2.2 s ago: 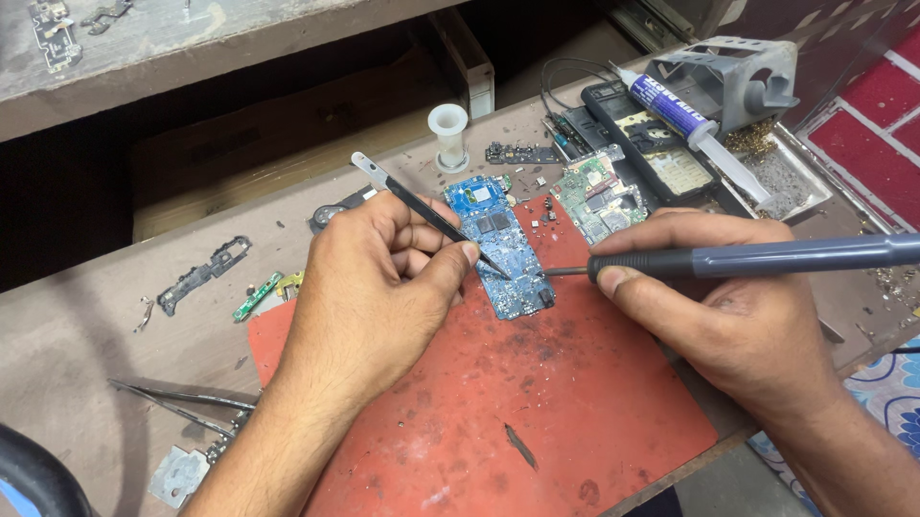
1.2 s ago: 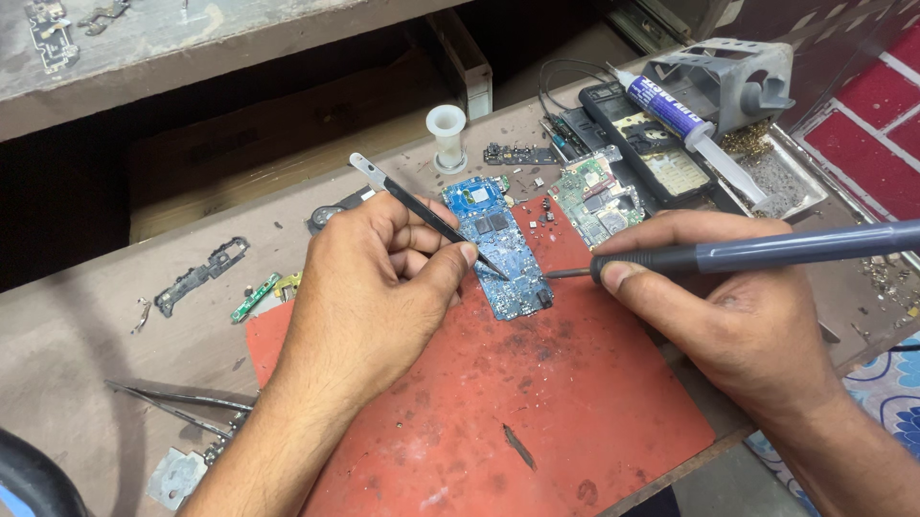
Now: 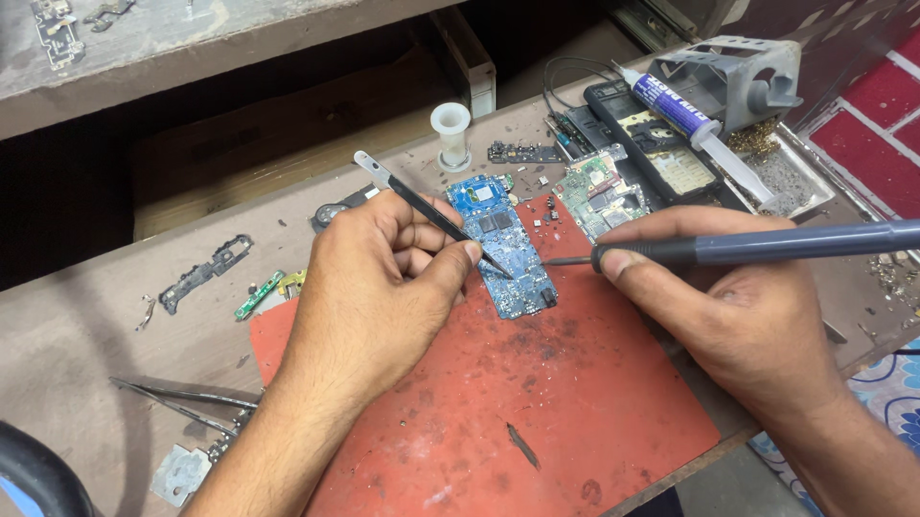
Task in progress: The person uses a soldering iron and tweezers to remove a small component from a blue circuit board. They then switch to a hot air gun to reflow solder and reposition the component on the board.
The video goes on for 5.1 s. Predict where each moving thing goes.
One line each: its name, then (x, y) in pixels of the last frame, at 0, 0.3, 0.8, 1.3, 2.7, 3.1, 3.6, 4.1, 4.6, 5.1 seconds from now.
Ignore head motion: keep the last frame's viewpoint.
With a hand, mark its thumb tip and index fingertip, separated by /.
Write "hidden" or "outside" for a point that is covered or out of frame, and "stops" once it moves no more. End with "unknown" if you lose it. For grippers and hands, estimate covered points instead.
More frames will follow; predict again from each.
blue-grey soldering iron: (758, 247) (758, 248) (758, 252) (757, 251) (748, 253) (762, 248) (764, 247) (783, 255) (853, 235) outside
black tweezers with silver end: (431, 214) (432, 214) (431, 214) (432, 213) (431, 216) (432, 216) (431, 213) (431, 207) (442, 150) (612, 6)
left hand: (465, 253)/(452, 251) (467, 248)/(456, 246) (464, 252)/(453, 250) (467, 250)/(453, 249) (466, 253)/(455, 249) (467, 252)/(454, 250) (466, 252)/(453, 250) (469, 245)/(458, 231) (480, 201)/(481, 203) (634, 63)/(596, 122)
right hand: (615, 262)/(610, 244) (614, 261)/(610, 246) (610, 261)/(602, 247) (612, 264)/(604, 250) (606, 269)/(598, 248) (615, 258)/(604, 232) (618, 261)/(609, 244) (626, 259)/(619, 233) (709, 228)/(688, 182) outside

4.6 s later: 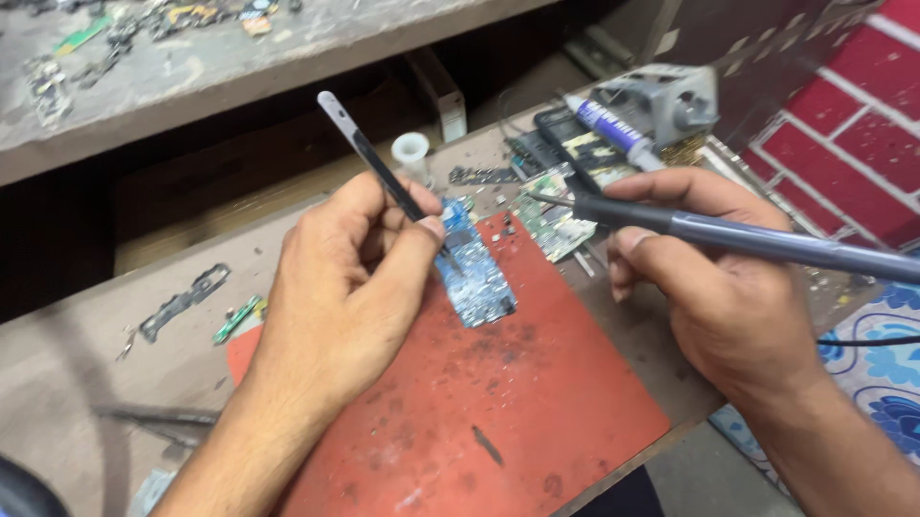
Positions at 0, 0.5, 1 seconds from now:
blue-grey soldering iron: (747, 240) outside (903, 47)
black tweezers with silver end: (391, 184) (524, 57) (669, 2)
left hand: (428, 226)/(431, 228) (546, 104)/(525, 152) (663, 51)/(630, 71)
right hand: (632, 239)/(612, 200) (873, 88)/(871, 68) (778, 68)/(786, 76)

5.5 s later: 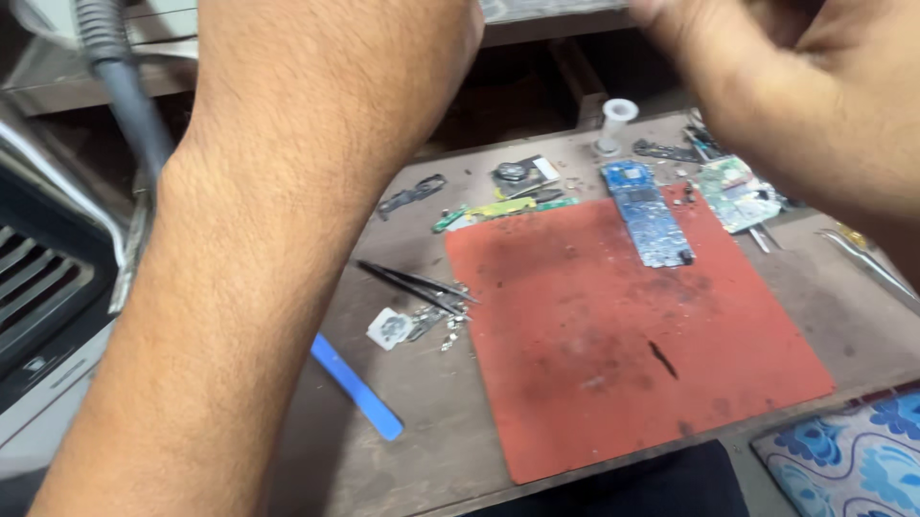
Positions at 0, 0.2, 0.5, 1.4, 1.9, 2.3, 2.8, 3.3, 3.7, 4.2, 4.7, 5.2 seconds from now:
black tweezers with silver end: hidden hidden (737, 29) (495, 104) (580, 201) (605, 186) (655, 226) (644, 199) (598, 206) (582, 214) stops
black hot air gun: hidden (620, 20) (598, 76) (363, 122) (319, 167) (317, 178) (333, 192) (313, 213) (320, 222) stops
right hand: outside/(683, 83) (614, 52)/(646, 50) (597, 110)/(629, 71) (420, 138)/(460, 149) (606, 232)/(583, 185) (626, 241)/(601, 219) (610, 259)/(601, 231) (603, 207)/(606, 186) (560, 232)/(556, 216) (557, 239)/(553, 215) stops

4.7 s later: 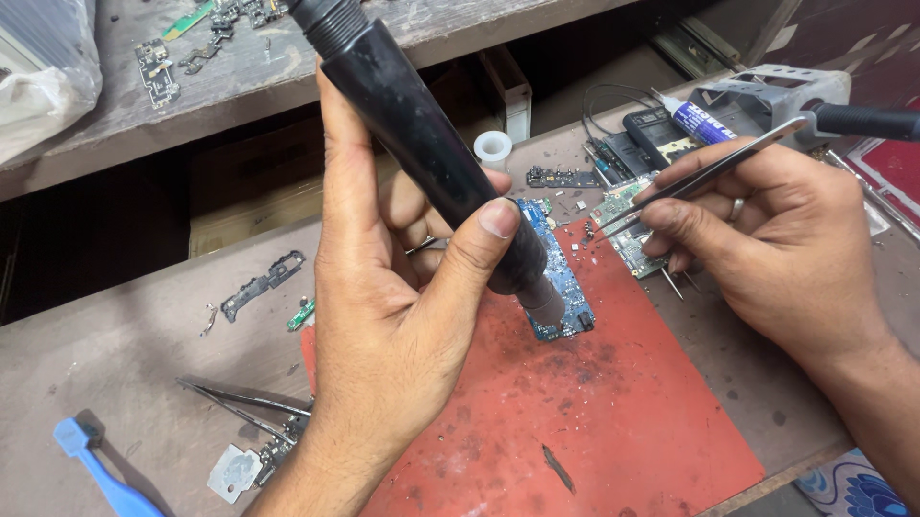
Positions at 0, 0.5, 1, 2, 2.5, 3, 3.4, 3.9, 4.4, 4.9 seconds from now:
black tweezers with silver end: (697, 180) (692, 183) (689, 180) (729, 214) (686, 250) (681, 255) (668, 245) (675, 249) (675, 256) (673, 261)
black hot air gun: (430, 154) (431, 154) (426, 154) (417, 152) (419, 157) (419, 163) (418, 165) (401, 164) (414, 169) (423, 175)
tiny silver component: (591, 243) (589, 243) (588, 243) (598, 279) (577, 318) (570, 317) (562, 314) (566, 314) (570, 321) (564, 323)
left hand: (496, 212)/(330, 65) (498, 211)/(332, 65) (497, 213)/(327, 70) (490, 209)/(316, 69) (489, 205)/(312, 68) (483, 205)/(310, 75) (474, 201)/(297, 80) (466, 205)/(275, 86) (474, 206)/(294, 85) (478, 213)/(299, 94)
right hand: (659, 203)/(660, 180) (656, 207)/(654, 181) (656, 205)/(654, 183) (683, 242)/(681, 215) (655, 285)/(654, 242) (644, 293)/(647, 252) (630, 281)/(638, 242) (640, 281)/(644, 248) (635, 290)/(638, 255) (630, 296)/(635, 263)

